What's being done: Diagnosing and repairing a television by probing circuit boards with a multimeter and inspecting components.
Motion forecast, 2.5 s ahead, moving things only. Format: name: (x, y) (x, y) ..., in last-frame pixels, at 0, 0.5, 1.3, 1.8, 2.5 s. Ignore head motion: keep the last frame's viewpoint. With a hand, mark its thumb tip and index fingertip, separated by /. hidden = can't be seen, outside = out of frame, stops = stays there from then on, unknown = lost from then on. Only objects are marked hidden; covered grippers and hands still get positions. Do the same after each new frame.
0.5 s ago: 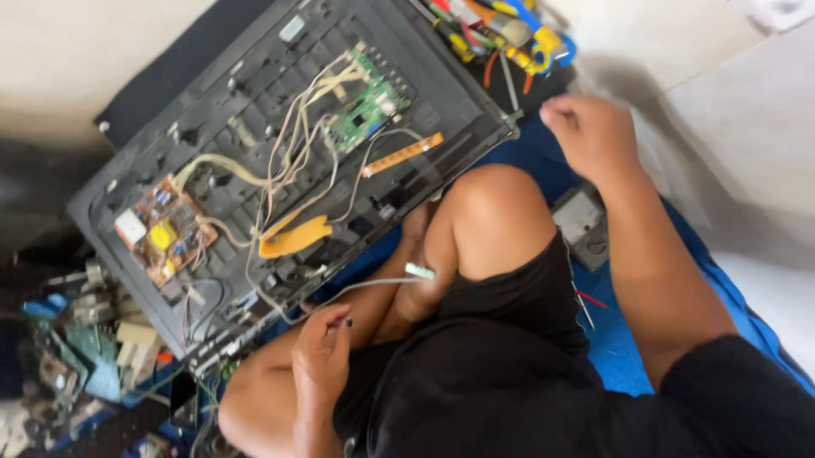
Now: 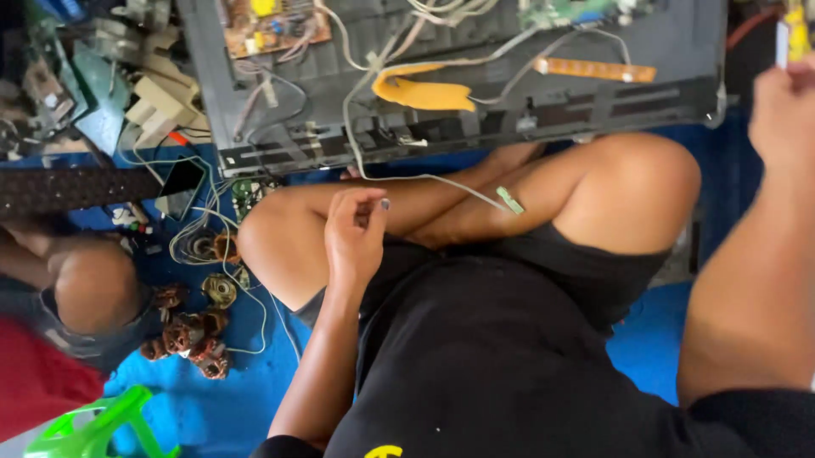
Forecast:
grey cable with small green board: (362, 174) (353, 176) (442, 211) (393, 176) (345, 141)
narrow orange button circuit board: (596, 70) (592, 75) (567, 78) stops
left hand: (382, 202)/(382, 193) (358, 178)/(357, 166) (414, 243)/(416, 223) (403, 203)/(391, 183) (304, 115)/(286, 106)
right hand: (777, 74)/(783, 66) (635, 87)/(646, 67) (654, 104)/(624, 102) (564, 216)/(549, 194) (611, 141)/(603, 137)

